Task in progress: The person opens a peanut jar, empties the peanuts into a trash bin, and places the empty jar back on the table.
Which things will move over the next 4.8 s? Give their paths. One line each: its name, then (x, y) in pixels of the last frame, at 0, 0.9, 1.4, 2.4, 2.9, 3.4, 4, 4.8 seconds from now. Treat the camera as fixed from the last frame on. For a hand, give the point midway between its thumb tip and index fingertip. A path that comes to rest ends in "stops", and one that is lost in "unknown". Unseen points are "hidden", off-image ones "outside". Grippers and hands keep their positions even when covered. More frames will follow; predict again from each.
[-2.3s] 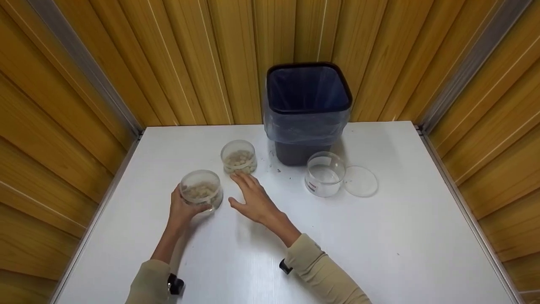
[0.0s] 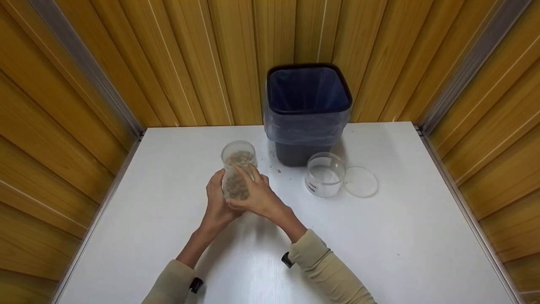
clear plastic peanut jar: (235, 188) (234, 189) (241, 182) (256, 176) (260, 180) (259, 180) (258, 181) (258, 184)
translucent round jar lid: (240, 184) (241, 186) (249, 180) (265, 174) (268, 179) stops
left hand: (242, 192) (242, 191) (250, 184) (265, 183) (271, 185) (266, 187) (265, 186) (262, 188)
right hand: (235, 186) (239, 190) (246, 185) (262, 167) (261, 186) (264, 176) (264, 180) (265, 188)

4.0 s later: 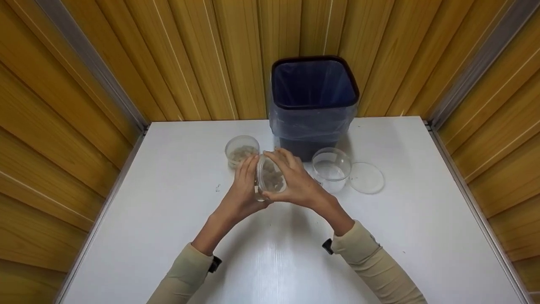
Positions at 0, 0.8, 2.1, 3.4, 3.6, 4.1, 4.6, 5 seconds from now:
clear plastic peanut jar: (262, 177) (262, 181) (245, 179) (249, 180) stops
translucent round jar lid: (272, 175) (272, 178) (297, 179) (286, 183) (283, 188) (288, 180) (291, 177) (291, 177)
left hand: (269, 183) (266, 185) (244, 182) (247, 185) stops
right hand: (268, 176) (269, 185) (296, 180) (288, 183) (289, 185) (292, 183) (289, 183) (300, 167)

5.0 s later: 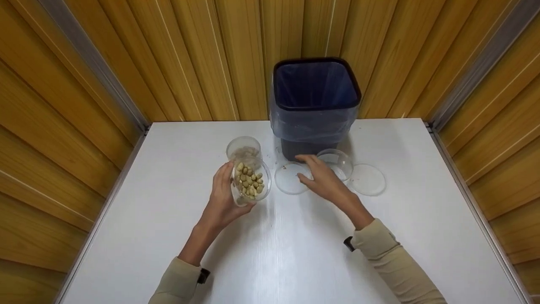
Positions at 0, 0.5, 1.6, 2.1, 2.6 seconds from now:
clear plastic peanut jar: (251, 182) (252, 181) (256, 179) (253, 176) (249, 157)
left hand: (248, 187) (250, 186) (253, 185) (251, 183) (248, 164)
right hand: (302, 168) (364, 119) (360, 103) stops

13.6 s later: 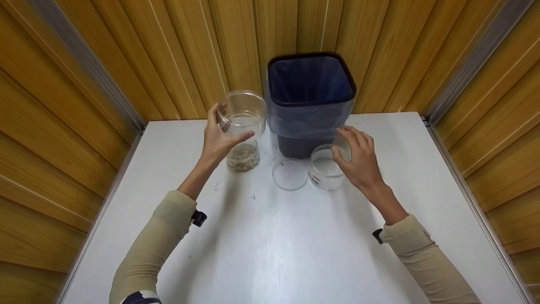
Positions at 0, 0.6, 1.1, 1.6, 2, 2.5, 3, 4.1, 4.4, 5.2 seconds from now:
clear plastic peanut jar: (243, 117) (245, 129) (242, 138) (240, 147) (244, 157) (248, 172) (250, 176) (253, 177) stops
left hand: (243, 120) (245, 133) (242, 142) (241, 151) (245, 163) (247, 176) (248, 181) (251, 182) (251, 179) (250, 175)
right hand: (340, 141) (337, 148) (334, 151) (330, 154) (329, 156) (327, 158) (322, 161) (309, 170) stops

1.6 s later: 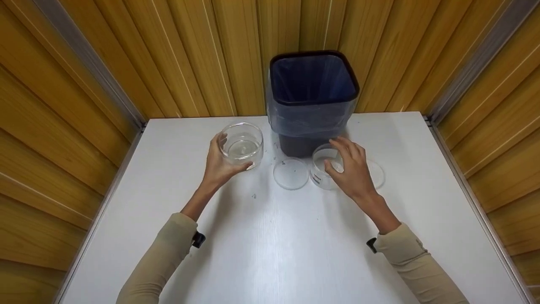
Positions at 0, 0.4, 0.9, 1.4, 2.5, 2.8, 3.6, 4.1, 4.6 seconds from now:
clear plastic peanut jar: (242, 146) (246, 156) (249, 171) (251, 175) (254, 176) stops
left hand: (243, 150) (246, 162) (248, 175) (249, 180) (252, 181) (252, 178) (251, 174) (227, 161) (227, 155)
right hand: (332, 154) (331, 155) (329, 157) (324, 160) (311, 169) (310, 170) (307, 170) (306, 169) (295, 170)

